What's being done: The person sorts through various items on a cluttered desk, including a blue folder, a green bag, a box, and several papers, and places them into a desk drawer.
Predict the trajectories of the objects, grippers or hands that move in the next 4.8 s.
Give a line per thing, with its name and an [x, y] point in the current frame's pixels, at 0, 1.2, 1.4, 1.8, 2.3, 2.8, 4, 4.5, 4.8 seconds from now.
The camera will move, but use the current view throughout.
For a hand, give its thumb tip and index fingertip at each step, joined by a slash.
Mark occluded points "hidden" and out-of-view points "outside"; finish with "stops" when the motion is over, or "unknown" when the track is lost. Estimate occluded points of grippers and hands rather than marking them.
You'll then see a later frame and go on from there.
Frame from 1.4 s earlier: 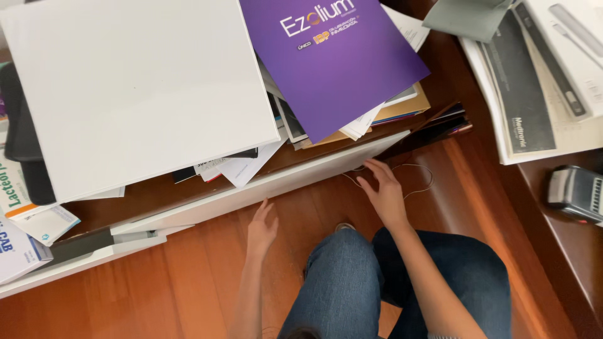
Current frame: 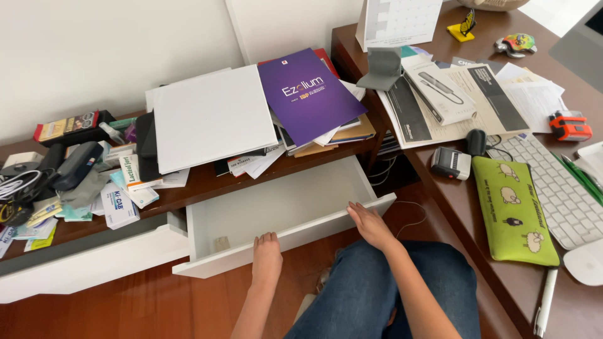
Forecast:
white drawer: [283, 218] [246, 218] stops
purple Ezolium folder: [309, 94] [307, 97] [309, 97] [313, 96] [322, 136] [341, 212] [280, 217] [240, 216] [242, 220]
left hand: [268, 250]/[274, 239] [298, 156]/[289, 149] [299, 138]/[289, 137] [302, 127]/[301, 117] [288, 202]/[275, 182] [287, 251]/[289, 233] [245, 239]/[247, 241] [219, 246]/[219, 237] [221, 255]/[219, 246]
right hand: [349, 212]/[348, 204] [333, 237]/[337, 227] [336, 235]/[336, 228] [341, 231]/[340, 223] [391, 202]/[378, 189] [410, 236]/[419, 224] [314, 227]/[323, 217] [284, 234]/[294, 235] [288, 234]/[295, 237]

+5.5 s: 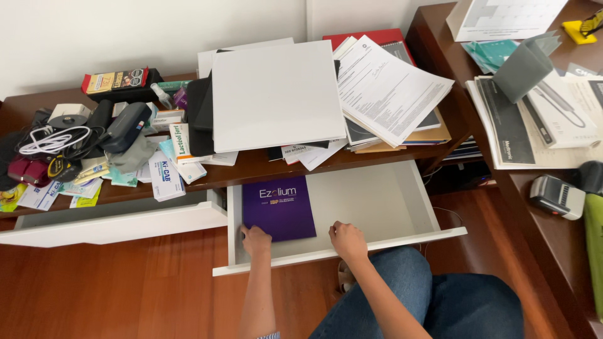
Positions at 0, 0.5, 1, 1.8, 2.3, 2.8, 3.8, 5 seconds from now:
stack of white printed papers: [391, 91] [391, 91] [391, 91] [413, 88] [471, 209] [460, 295] [454, 299] [445, 300]
left hand: [264, 241]/[254, 228] [306, 232]/[308, 222] [312, 230]/[315, 232] [309, 229]/[315, 228] [407, 255]/[380, 210] [405, 285]/[397, 255] [369, 260]/[366, 255] [379, 272]/[381, 250]
right hand: [333, 229]/[336, 233] [337, 224]/[332, 222] [408, 130]/[399, 136] [461, 134]/[464, 113] [498, 294]/[505, 268] [517, 327]/[513, 309] [497, 319]/[496, 299] [494, 319]/[495, 301]

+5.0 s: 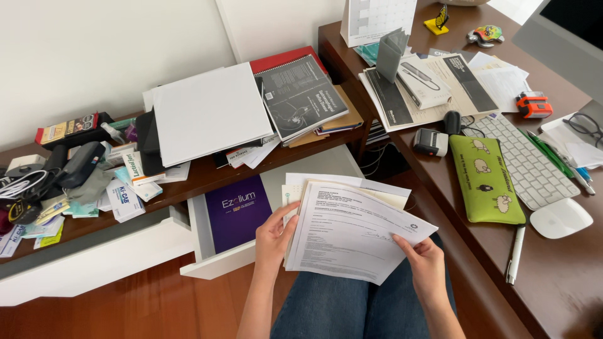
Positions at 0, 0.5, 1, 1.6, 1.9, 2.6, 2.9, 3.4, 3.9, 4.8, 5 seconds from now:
stack of white printed papers: [353, 229] [356, 231] [357, 235] [350, 231] [352, 243] [356, 229] [357, 224] [350, 205] [294, 203] [235, 207] [233, 209]
left hand: [297, 218]/[299, 203] [301, 217]/[302, 207] [303, 219]/[301, 218] [293, 215]/[293, 207] [291, 240]/[297, 202] [324, 243]/[323, 227] [326, 250]/[325, 236] [319, 251]/[320, 251] [256, 230]/[255, 234] [224, 242]/[224, 232] [227, 244]/[220, 233]
right hand: [396, 238]/[399, 227] [402, 240]/[400, 231] [405, 237]/[405, 224] [399, 255]/[398, 249] [388, 237]/[397, 226] [367, 244]/[372, 227] [363, 249]/[374, 232] [362, 249]/[372, 248] [338, 229]/[343, 226] [269, 225]/[277, 205] [272, 226]/[270, 217]

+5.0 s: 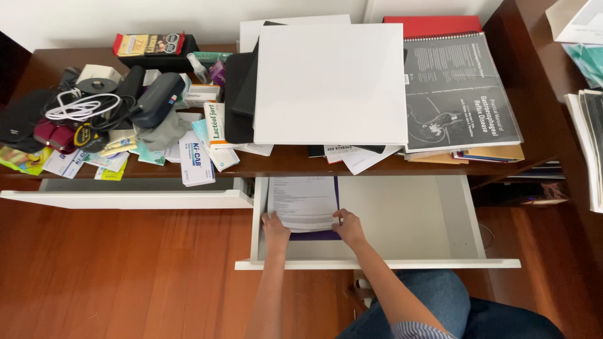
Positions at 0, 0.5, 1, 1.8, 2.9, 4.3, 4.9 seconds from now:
stack of white printed papers: [303, 203] [299, 207] [302, 205] [337, 203] stops
left hand: [281, 231]/[276, 215] [286, 238]/[280, 226] [296, 244]/[292, 243] [469, 293]/[484, 279] outside outside outside
right hand: [334, 228]/[334, 216] [326, 238]/[328, 225] [335, 232]/[330, 224] outside outside outside outside

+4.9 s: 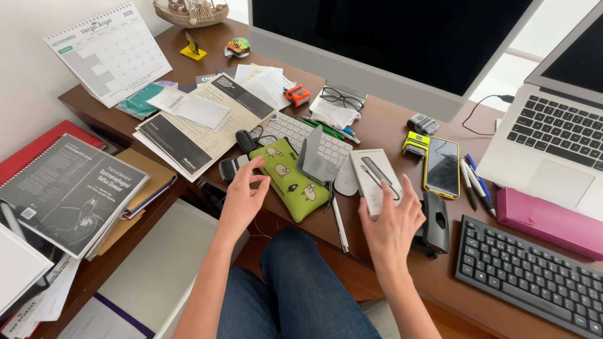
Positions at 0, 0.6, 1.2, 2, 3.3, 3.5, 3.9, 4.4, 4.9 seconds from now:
cream and black Medtronic booklets: [203, 125] [203, 125] [203, 125] [211, 134] [156, 147] [151, 173] [182, 202] [223, 250] [222, 312]
white USB hub box: [377, 181] [384, 180] [392, 183] [397, 187] stops
white paper slip with barcode: [192, 107] [192, 107] [192, 107] [188, 114] [270, 168] [277, 170] [211, 292] stops
left hand: [269, 180]/[263, 157] [275, 190]/[272, 169] [215, 179]/[208, 162] [191, 173]/[180, 176] [152, 218]/[124, 209] [147, 246]/[116, 234] [181, 290]/[158, 282] outside/[139, 308] outside/[182, 329]
right hand: [363, 200]/[384, 182] [368, 206]/[388, 186] [358, 183]/[359, 166] [206, 126]/[219, 101] [294, 182]/[293, 159] [301, 182]/[301, 168] [253, 222]/[257, 193] [251, 259]/[246, 243] [242, 280]/[237, 270]

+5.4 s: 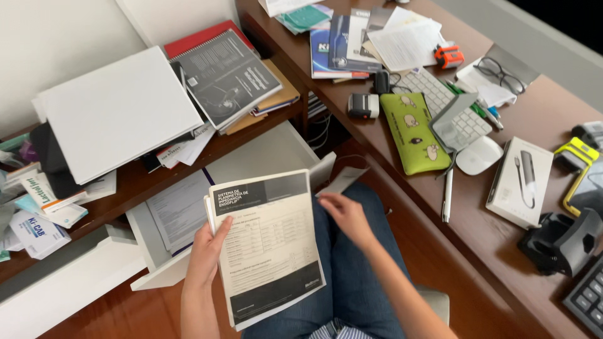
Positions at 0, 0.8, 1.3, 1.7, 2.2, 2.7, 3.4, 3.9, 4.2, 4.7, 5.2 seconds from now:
white drawer: [221, 193] [221, 193] [221, 193] [221, 193] [221, 193] [221, 193] [221, 193] [221, 193] [221, 193] [218, 185] [221, 175]
cream and black Medtronic booklets: [267, 247] [303, 215] [314, 223] [317, 228] [317, 211] [311, 203] [232, 206] [196, 204] [187, 213] [183, 200] [183, 200]
left hand: [234, 219]/[241, 216] [253, 199]/[265, 202] [261, 212]/[276, 221] [275, 221]/[290, 230] [280, 228]/[281, 208] [277, 229]/[278, 217] [214, 246]/[215, 233] [178, 235]/[175, 229] [176, 237]/[179, 236] [206, 227]/[209, 226] [225, 196]/[227, 188]
right hand: [320, 206]/[317, 198] [332, 199]/[335, 194] [335, 223]/[336, 199] [337, 225]/[340, 200] [329, 208]/[336, 192] [320, 216]/[325, 199] [260, 211]/[265, 209] [230, 203]/[234, 193] [225, 209]/[222, 200] [255, 205]/[258, 203] [278, 172]/[277, 170]

